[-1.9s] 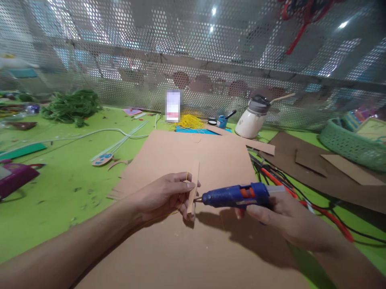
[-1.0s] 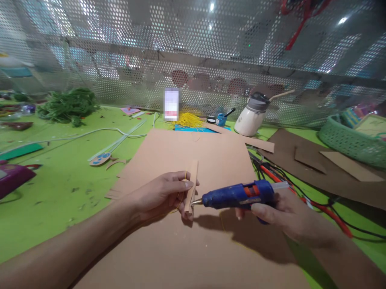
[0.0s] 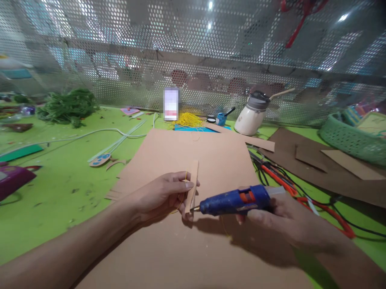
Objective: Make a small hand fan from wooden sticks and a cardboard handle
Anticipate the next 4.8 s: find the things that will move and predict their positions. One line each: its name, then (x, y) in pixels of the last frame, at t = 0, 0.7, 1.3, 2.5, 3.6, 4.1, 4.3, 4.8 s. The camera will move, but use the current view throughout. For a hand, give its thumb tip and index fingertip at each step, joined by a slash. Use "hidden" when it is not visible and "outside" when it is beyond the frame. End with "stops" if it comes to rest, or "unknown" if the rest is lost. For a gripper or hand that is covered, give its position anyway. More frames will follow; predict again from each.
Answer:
blue hot glue gun: (240, 200) (243, 200) (240, 193) (240, 187) (240, 198) (249, 171) (246, 162) (220, 149)
right hand: (242, 213)/(233, 220) (245, 216)/(236, 223) (240, 207)/(230, 212) (239, 197)/(234, 209) (242, 211)/(237, 225) (249, 180)/(237, 189) (240, 170)/(238, 171) (218, 151)/(220, 145)

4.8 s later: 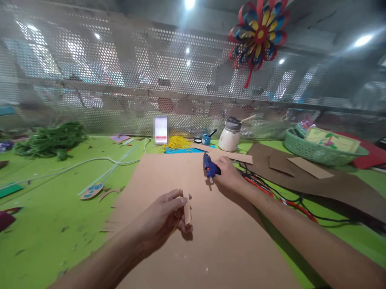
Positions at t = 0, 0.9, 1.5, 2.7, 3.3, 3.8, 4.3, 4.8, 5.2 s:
pleated brown paper fan: (186, 205) (190, 199) (190, 196) (193, 206) (192, 210) (191, 211) (191, 209) (189, 198) (189, 195)
left hand: (189, 200)/(189, 206) (194, 200)/(190, 203) (195, 199)/(193, 199) (197, 200)/(194, 208) (196, 200)/(191, 207) (195, 200)/(193, 207) (196, 199)/(191, 206) (193, 196)/(191, 201) (192, 195)/(191, 199)
right hand: (209, 169)/(209, 164) (192, 213)/(198, 219) (196, 215)/(200, 221) (192, 211)/(204, 226) (193, 219)/(203, 228) (195, 225)/(204, 228) (193, 217)/(203, 227) (195, 215)/(204, 224) (197, 214)/(203, 222)

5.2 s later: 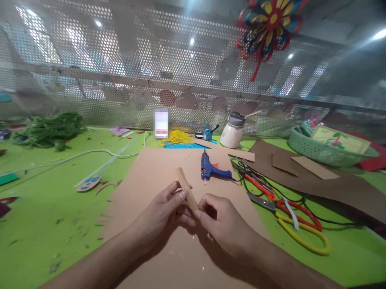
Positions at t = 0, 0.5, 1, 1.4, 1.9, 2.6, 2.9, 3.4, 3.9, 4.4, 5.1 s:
pleated brown paper fan: (188, 191) (187, 196) (186, 197) (188, 196) (188, 192) (188, 204) (189, 202) (192, 205) (202, 208) (199, 209) (199, 208)
left hand: (190, 191)/(190, 196) (195, 202)/(194, 204) (194, 200)/(193, 204) (196, 200)/(196, 202) (197, 204)/(196, 207) (189, 195)/(183, 197) (190, 205)/(187, 199) (196, 209)/(199, 208) (199, 217)/(206, 218) (192, 224)/(196, 207) (197, 226)/(198, 198)
right hand: (195, 211)/(201, 219) (191, 218)/(198, 229) (190, 218)/(201, 229) (191, 214)/(202, 227) (191, 215)/(201, 228) (194, 221)/(207, 236) (204, 215)/(211, 226) (205, 212)/(207, 221) (210, 210)/(207, 218) (215, 213)/(211, 218) (216, 214)/(208, 203)

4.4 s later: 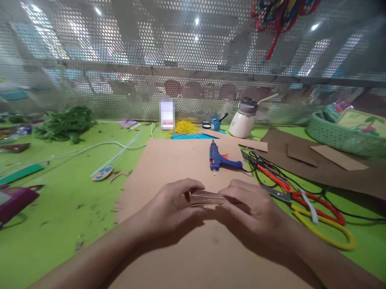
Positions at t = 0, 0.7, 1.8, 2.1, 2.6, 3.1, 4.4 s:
pleated brown paper fan: (208, 198) (208, 197) (209, 194) (208, 192) (213, 192) (219, 190) (190, 180)
left hand: (201, 213)/(204, 197) (206, 215)/(206, 188) (194, 197)/(197, 201) (197, 202)/(200, 188) (194, 197)/(202, 191) (193, 196)/(204, 186) (203, 200)/(205, 183)
right hand: (225, 203)/(220, 208) (226, 204)/(217, 193) (228, 198)/(223, 192) (229, 195)/(224, 194) (232, 197)/(227, 193) (234, 202)/(231, 191) (216, 199)/(209, 197)

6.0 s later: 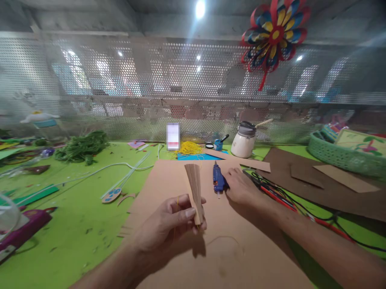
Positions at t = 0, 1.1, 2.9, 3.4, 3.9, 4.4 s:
blue hot glue gun: (220, 180) (229, 194) (232, 197) stops
pleated brown paper fan: (195, 193) (198, 195) (201, 138) (207, 204) (209, 231) (205, 234)
left hand: (198, 212)/(205, 205) (190, 219)/(206, 210) (161, 148)/(163, 139) unknown
right hand: (226, 187)/(222, 182) (240, 200)/(230, 190) (315, 254)/(283, 229) outside/(342, 288) unknown

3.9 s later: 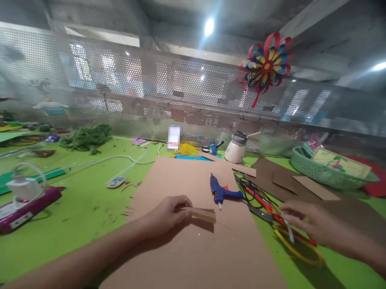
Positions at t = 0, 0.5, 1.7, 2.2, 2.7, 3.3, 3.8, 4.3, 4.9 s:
yellow string: hidden (190, 167) (144, 185) (190, 221) (196, 234) (198, 230) (199, 229) (198, 225) (197, 224)

